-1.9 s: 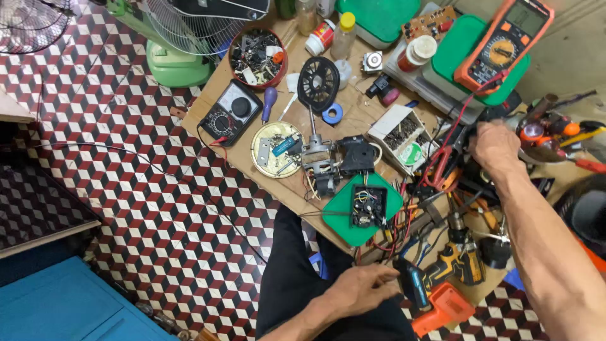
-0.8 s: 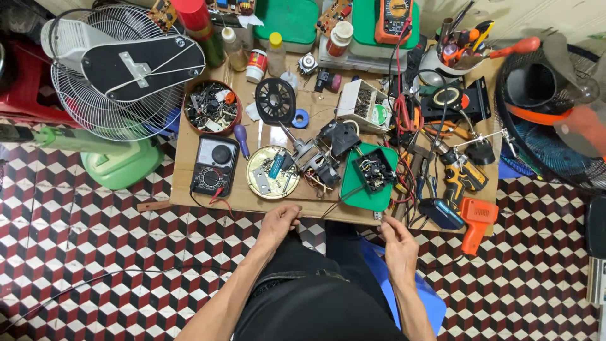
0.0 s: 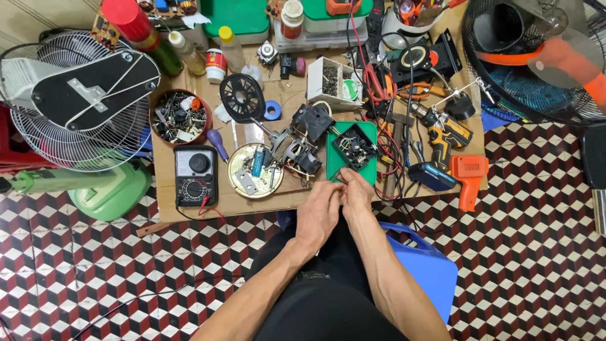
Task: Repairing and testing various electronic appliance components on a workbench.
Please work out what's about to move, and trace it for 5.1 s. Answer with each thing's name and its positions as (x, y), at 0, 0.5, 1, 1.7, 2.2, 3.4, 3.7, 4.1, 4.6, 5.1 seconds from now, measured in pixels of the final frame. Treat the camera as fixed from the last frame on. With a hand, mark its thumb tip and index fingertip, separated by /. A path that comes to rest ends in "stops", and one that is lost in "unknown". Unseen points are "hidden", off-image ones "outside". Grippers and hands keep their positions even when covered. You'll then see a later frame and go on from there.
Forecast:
left hand: (336, 194)/(338, 185) (358, 184)/(352, 165) (356, 184)/(353, 161) (362, 187)/(354, 165) (360, 188)/(352, 164) (362, 187)/(352, 163) (362, 187)/(353, 163) (362, 187)/(352, 163) (365, 188)/(352, 164) (369, 190)/(353, 163)
right hand: (343, 170)/(343, 169) (358, 177)/(349, 172) (353, 176)/(346, 172) (358, 180)/(346, 174) (359, 179)/(346, 173) (360, 178)/(347, 172) stops

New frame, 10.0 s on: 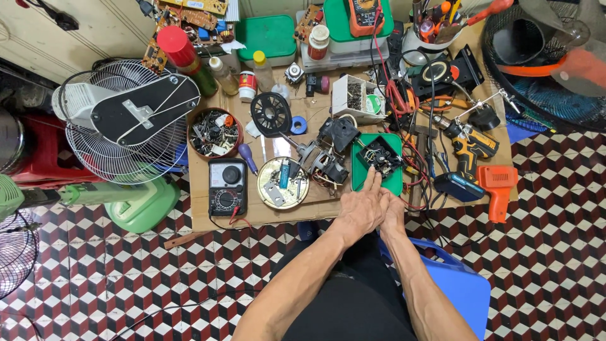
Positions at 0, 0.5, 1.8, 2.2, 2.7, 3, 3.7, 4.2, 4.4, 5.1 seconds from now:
black power cord: (430, 161) (428, 162) (427, 161) (429, 161) (425, 172) (428, 133) (428, 99) (424, 89) (426, 105) (448, 75)
left hand: (388, 196)/(377, 173) (388, 196)/(377, 174) (385, 197)/(375, 173) (386, 198)/(376, 172) (385, 194)/(376, 171) (399, 165)/(389, 153) (410, 78)/(397, 65) (398, 84)/(389, 71) (403, 87)/(390, 72) (417, 72)/(408, 69)
right hand: (385, 190)/(372, 188) (385, 189)/(371, 187) (378, 194)/(368, 198) (380, 194)/(369, 199) (385, 196)/(381, 197) (444, 120)/(439, 129) (413, 46)/(411, 41) (404, 41)/(407, 44) (406, 45)/(410, 49) (428, 20)/(428, 24)

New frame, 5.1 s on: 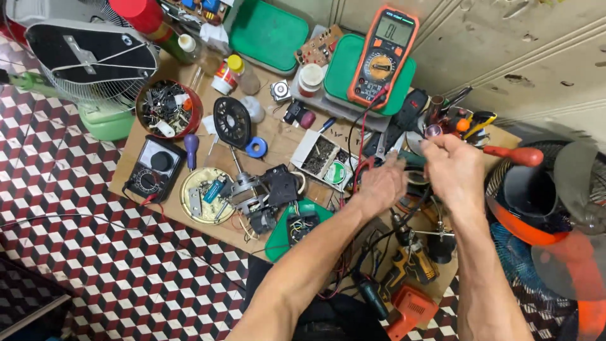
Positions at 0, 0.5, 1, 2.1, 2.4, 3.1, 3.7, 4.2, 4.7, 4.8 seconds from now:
black power cord: (407, 216) (406, 292) outside outside outside outside outside outside outside outside
red test probe with lead: hidden outside outside outside outside (265, 322) (233, 283) (331, 291) hidden hidden
left hand: (404, 173)/(401, 161) (321, 339)/(320, 329) outside outside outside outside/(270, 339) (233, 318)/(240, 306) (323, 304)/(332, 292) outside outside
right hand: (427, 145)/(428, 147) (487, 224)/(477, 226) outside outside outside outside outside outside outside outside

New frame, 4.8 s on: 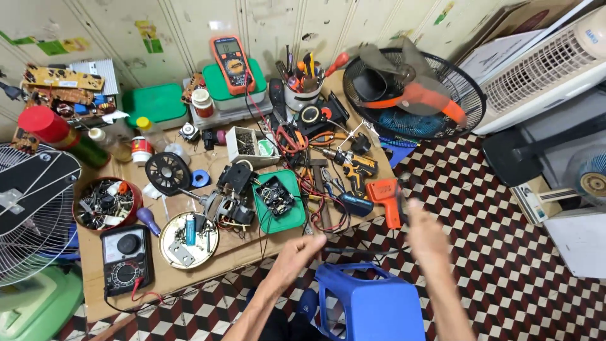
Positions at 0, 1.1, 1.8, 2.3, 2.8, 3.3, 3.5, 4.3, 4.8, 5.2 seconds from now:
black power cord: (398, 242) (318, 197) (313, 176) (292, 185) (278, 183) (278, 178) (279, 176) (272, 171) (294, 155) (347, 155)
fan motor with shaft and black gearbox: (230, 201) (230, 201) (230, 201) (240, 206) (240, 203) (240, 200) (238, 198) (230, 191) (244, 191) (288, 170)
black switch box with wiring: (275, 196) (275, 196) (275, 196) (275, 196) (283, 186) (284, 185) (283, 183) (276, 178) (294, 164) (337, 159)
left hand: (320, 237)/(312, 259) (315, 193)/(321, 201) (183, 221)/(180, 217) (211, 201)/(215, 206) (215, 188)/(218, 200) (221, 189)/(215, 197) (220, 186)/(212, 189) (231, 200)/(213, 189) (235, 193)/(228, 184) (277, 168)/(268, 155)
right hand: (417, 201)/(406, 223) (310, 215)/(309, 208) (302, 190)/(304, 194) (284, 197)/(298, 189) (274, 201)/(288, 184) (273, 199)/(293, 168) (271, 195)/(293, 167) (261, 186)/(288, 160) (278, 175)/(313, 144) (320, 166)/(345, 155)

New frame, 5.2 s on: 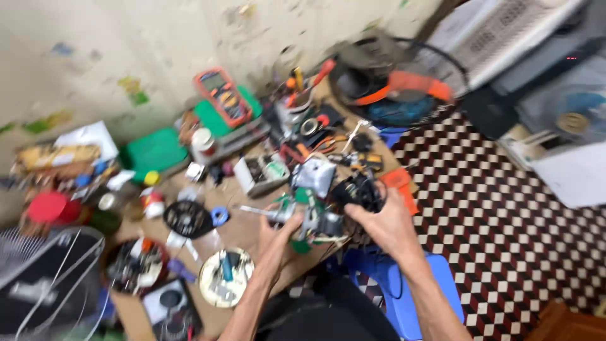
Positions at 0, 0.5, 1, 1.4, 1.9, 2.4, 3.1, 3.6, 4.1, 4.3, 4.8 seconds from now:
black power cord: (367, 192) (307, 229) outside outside outside outside outside outside outside outside outside
fan motor with shaft and black gearbox: (305, 213) (272, 269) outside outside outside outside outside outside outside outside outside
black switch box with wiring: (355, 196) (302, 233) outside outside outside outside outside outside outside outside outside
left hand: (298, 218)/(282, 204) (272, 290)/(248, 286) outside outside outside outside outside outside outside outside outside
right hand: (346, 211)/(363, 191) (294, 258)/(302, 230) outside outside outside outside outside outside outside outside outside

